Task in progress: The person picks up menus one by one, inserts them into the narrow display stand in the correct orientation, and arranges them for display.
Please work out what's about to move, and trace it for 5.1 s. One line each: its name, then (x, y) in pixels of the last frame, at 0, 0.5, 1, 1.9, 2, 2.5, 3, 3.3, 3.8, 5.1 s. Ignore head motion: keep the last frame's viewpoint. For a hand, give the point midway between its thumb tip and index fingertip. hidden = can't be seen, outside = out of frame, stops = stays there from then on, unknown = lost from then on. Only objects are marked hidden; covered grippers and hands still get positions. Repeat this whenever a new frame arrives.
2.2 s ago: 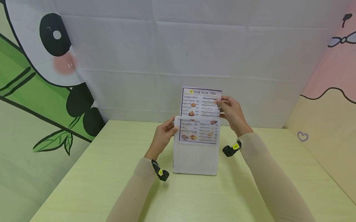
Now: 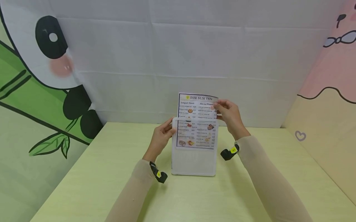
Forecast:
Dim Sum Inn paper menu: (197, 122) (196, 124) (197, 124) (197, 124) (197, 125) (196, 127) (196, 127) (196, 128) (196, 128) (195, 132)

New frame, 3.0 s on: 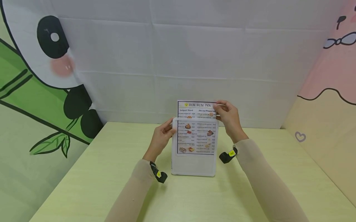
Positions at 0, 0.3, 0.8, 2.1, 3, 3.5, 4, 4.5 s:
Dim Sum Inn paper menu: (196, 128) (196, 128) (196, 128) (195, 132) (195, 135) (196, 138) (195, 140) (195, 141)
right hand: (209, 104) (209, 104) (209, 103) (208, 107) (207, 110) (207, 111) stops

